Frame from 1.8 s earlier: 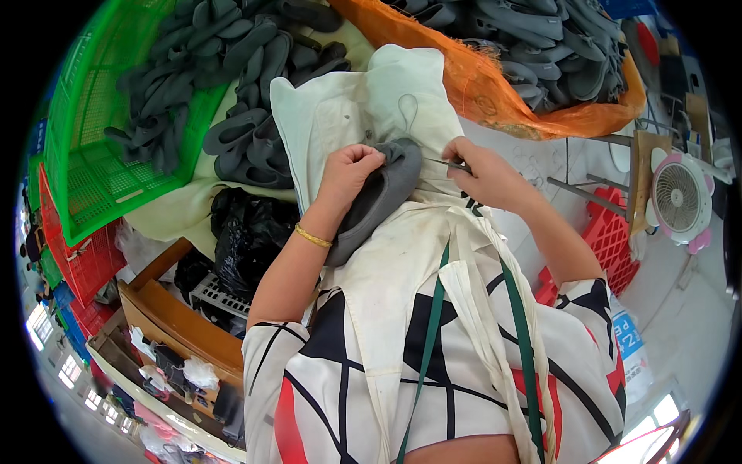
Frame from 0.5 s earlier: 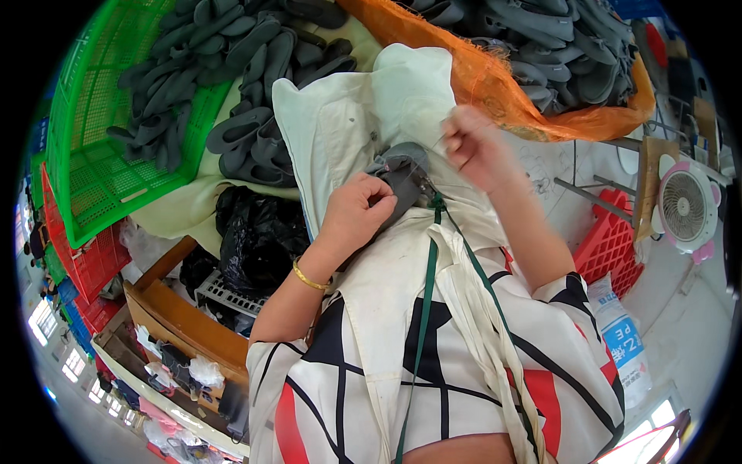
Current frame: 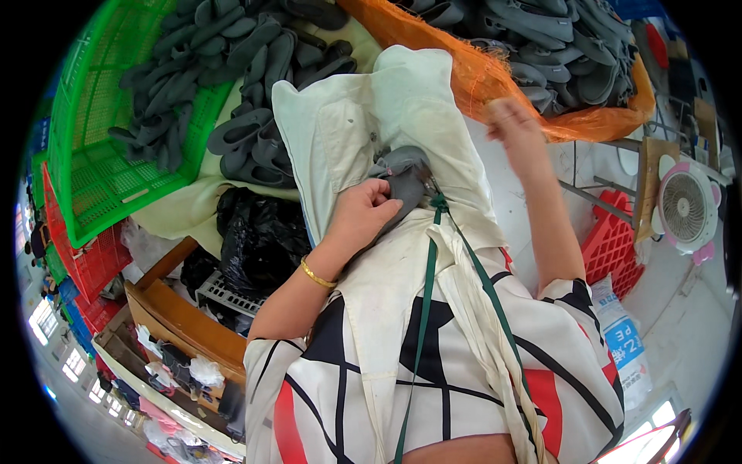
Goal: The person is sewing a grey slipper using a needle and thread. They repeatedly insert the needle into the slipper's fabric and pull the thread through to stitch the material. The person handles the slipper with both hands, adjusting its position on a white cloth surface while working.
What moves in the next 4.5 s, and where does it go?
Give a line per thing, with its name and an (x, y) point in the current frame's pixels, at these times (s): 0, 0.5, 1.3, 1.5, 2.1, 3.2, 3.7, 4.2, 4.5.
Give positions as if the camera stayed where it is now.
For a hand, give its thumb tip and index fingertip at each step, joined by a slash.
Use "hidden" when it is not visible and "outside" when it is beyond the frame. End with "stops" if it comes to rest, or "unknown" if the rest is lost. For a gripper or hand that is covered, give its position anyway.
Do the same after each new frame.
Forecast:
grey slipper: (397, 186) (334, 146) (333, 152) (327, 142) (343, 100) hidden hidden hidden hidden
small grey fabric bow: hidden hidden hidden hidden hidden hidden (374, 141) (362, 150) (366, 153)
left hand: (397, 204)/(390, 194) (365, 171)/(357, 161) (360, 171)/(359, 164) (361, 160)/(360, 157) (334, 122)/(330, 118) (376, 157)/(378, 151) (347, 143)/(342, 140) (360, 168)/(352, 147) (356, 168)/(361, 159)
right hand: (497, 107)/(488, 108) (375, 141)/(399, 138) (378, 149)/(394, 157) (379, 149)/(390, 156) (400, 92)/(397, 98) (402, 140)/(401, 141) (409, 133)/(404, 148) (372, 148)/(380, 160) (375, 159)/(380, 166)

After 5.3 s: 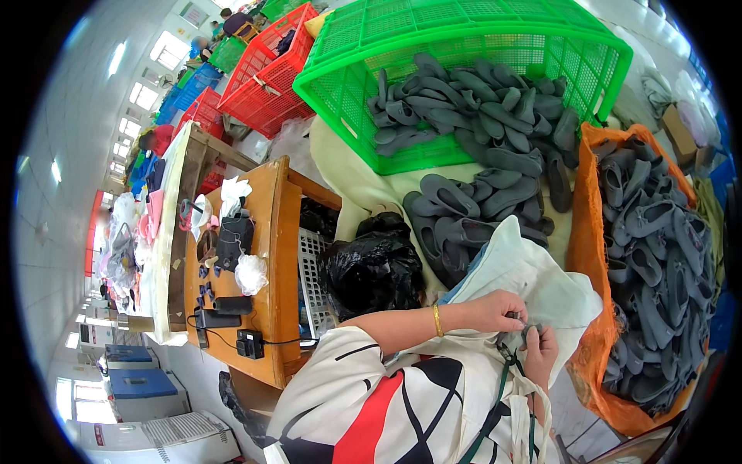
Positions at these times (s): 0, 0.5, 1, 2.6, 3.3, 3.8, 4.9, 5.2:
small grey fabric bow: (523, 326) (520, 314) (520, 331) (510, 352) (506, 353) (508, 342) (510, 316) (527, 320)
left hand: (518, 329)/(521, 325) (508, 312)/(520, 306) (509, 322)/(523, 316) (502, 354)/(512, 349) (499, 356)/(499, 351) (502, 343)/(502, 342) (510, 320)/(510, 316) (518, 314)/(520, 313)
right hand: (532, 329)/(528, 335) (549, 326)/(547, 321) (529, 338)/(527, 332) (516, 349)/(515, 340) (517, 350)/(518, 336) (528, 339)/(532, 332) (626, 338)/(624, 334) (533, 328)/(535, 323)

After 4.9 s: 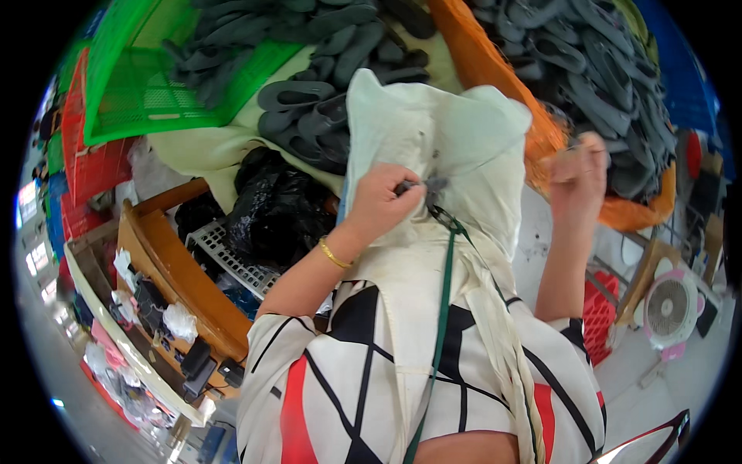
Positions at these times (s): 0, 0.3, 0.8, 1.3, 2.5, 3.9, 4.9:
grey slipper: hidden (324, 106) (366, 95) (343, 141) (401, 186) (396, 188) (398, 171)
small grey fabric bow: (415, 186) (438, 179) (460, 173) (458, 149) (395, 198) (398, 200) (420, 185)
sewing needle with thread: hidden hidden hidden hidden (471, 196) (418, 192) (463, 152)
left hand: (418, 189)/(415, 184) (422, 178)/(424, 175) (361, 124)/(356, 116) (336, 179)/(351, 155) (401, 179)/(401, 174) (400, 180)/(402, 181) (430, 196)/(426, 197)
right hand: (583, 150)/(578, 146) (451, 184)/(451, 176) (473, 175)/(472, 175) (480, 154)/(469, 156) (483, 196)/(475, 198) (423, 198)/(420, 194) (465, 142)/(462, 145)

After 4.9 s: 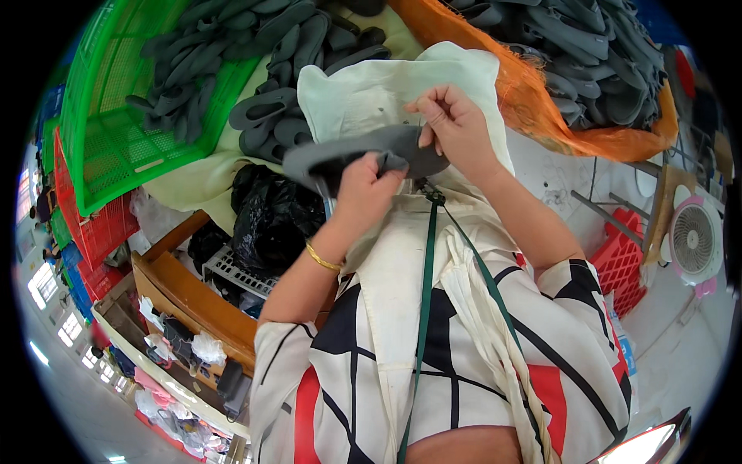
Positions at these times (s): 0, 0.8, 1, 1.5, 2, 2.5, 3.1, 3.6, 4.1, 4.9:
grey slipper: (362, 157) (422, 146) (408, 141) stops
small grey fabric bow: (390, 164) (397, 156) (410, 165) (408, 168) (407, 169) (416, 170) (423, 169) (426, 169) (423, 170) (428, 192)
sewing needle with thread: (420, 117) (504, 121) (559, 108) (420, 175) (417, 174) hidden hidden hidden hidden hidden
left hand: (402, 172)/(400, 175) (410, 166)/(409, 165) (411, 172)/(408, 168) (401, 165)/(408, 168) (400, 167)/(409, 170) (405, 172)/(409, 167) (417, 178)/(418, 172) (421, 181)/(422, 175) (425, 179)/(424, 175) (422, 198)/(421, 189)
right hand: (418, 107)/(418, 110) (538, 108)/(535, 112) (560, 110)/(555, 111) (433, 182)/(425, 178) (432, 181)/(423, 177) (435, 183)/(427, 183) (430, 181)/(431, 185) (423, 173)/(434, 164) (434, 166)/(439, 155) (497, 152)/(492, 165)

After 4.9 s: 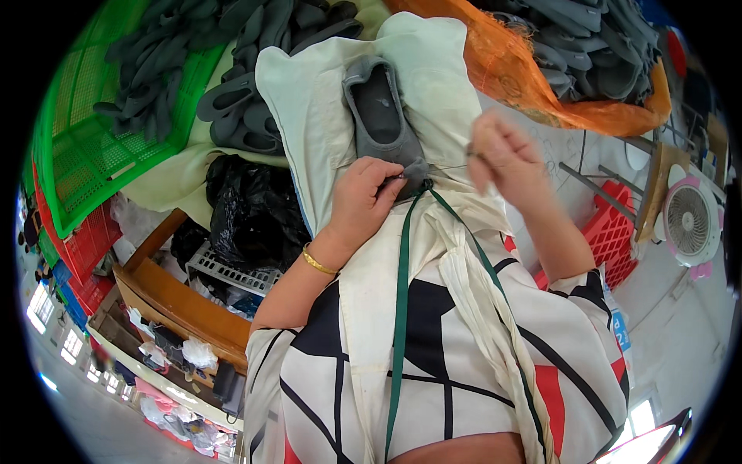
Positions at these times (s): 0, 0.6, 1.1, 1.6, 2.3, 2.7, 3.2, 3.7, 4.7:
small grey fabric bow: (407, 175) (394, 177) (395, 177) (394, 176) (395, 173) (394, 178) hidden hidden (388, 182)
sewing needle with thread: hidden hidden (420, 130) (392, 160) (387, 161) hidden hidden hidden (395, 137)
left hand: (400, 182)/(398, 172) (379, 180)/(380, 169) (384, 187)/(383, 177) (384, 184)/(384, 175) (387, 184)/(387, 174) (389, 185)/(389, 175) (385, 189)/(391, 177) (379, 189)/(380, 179) (378, 188)/(374, 176)
right hand: (484, 130)/(478, 145) (390, 143)/(385, 146) (424, 132)/(419, 132) (411, 164)/(402, 160) (404, 161)/(399, 158) (392, 163)/(396, 151) (377, 155)/(378, 149) (364, 162)/(368, 162) (408, 146)/(404, 148)

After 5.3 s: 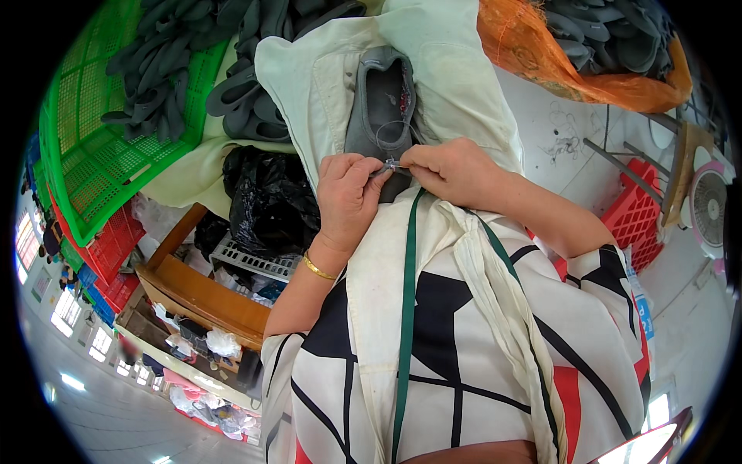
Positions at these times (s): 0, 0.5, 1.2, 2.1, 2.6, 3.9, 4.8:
grey slipper: (381, 118) (381, 118) (381, 118) (381, 118) (381, 118) (381, 118) (305, 126)
small grey fabric bow: (392, 166) (391, 165) hidden hidden (406, 163) (402, 162) (271, 151)
sewing needle with thread: (397, 161) (394, 160) (381, 159) hidden hidden (388, 89) hidden
left hand: (385, 174)/(380, 167) (385, 174)/(380, 168) (389, 176)/(387, 168) (386, 181)/(386, 180) (390, 176)/(392, 166) (384, 167)/(385, 158) (232, 145)/(237, 120)
right hand: (417, 172)/(409, 164) (412, 172)/(407, 164) (387, 154)/(398, 149) (365, 155)/(376, 153) (373, 69)/(373, 97) (389, 104)/(405, 108) (426, 96)/(434, 95)

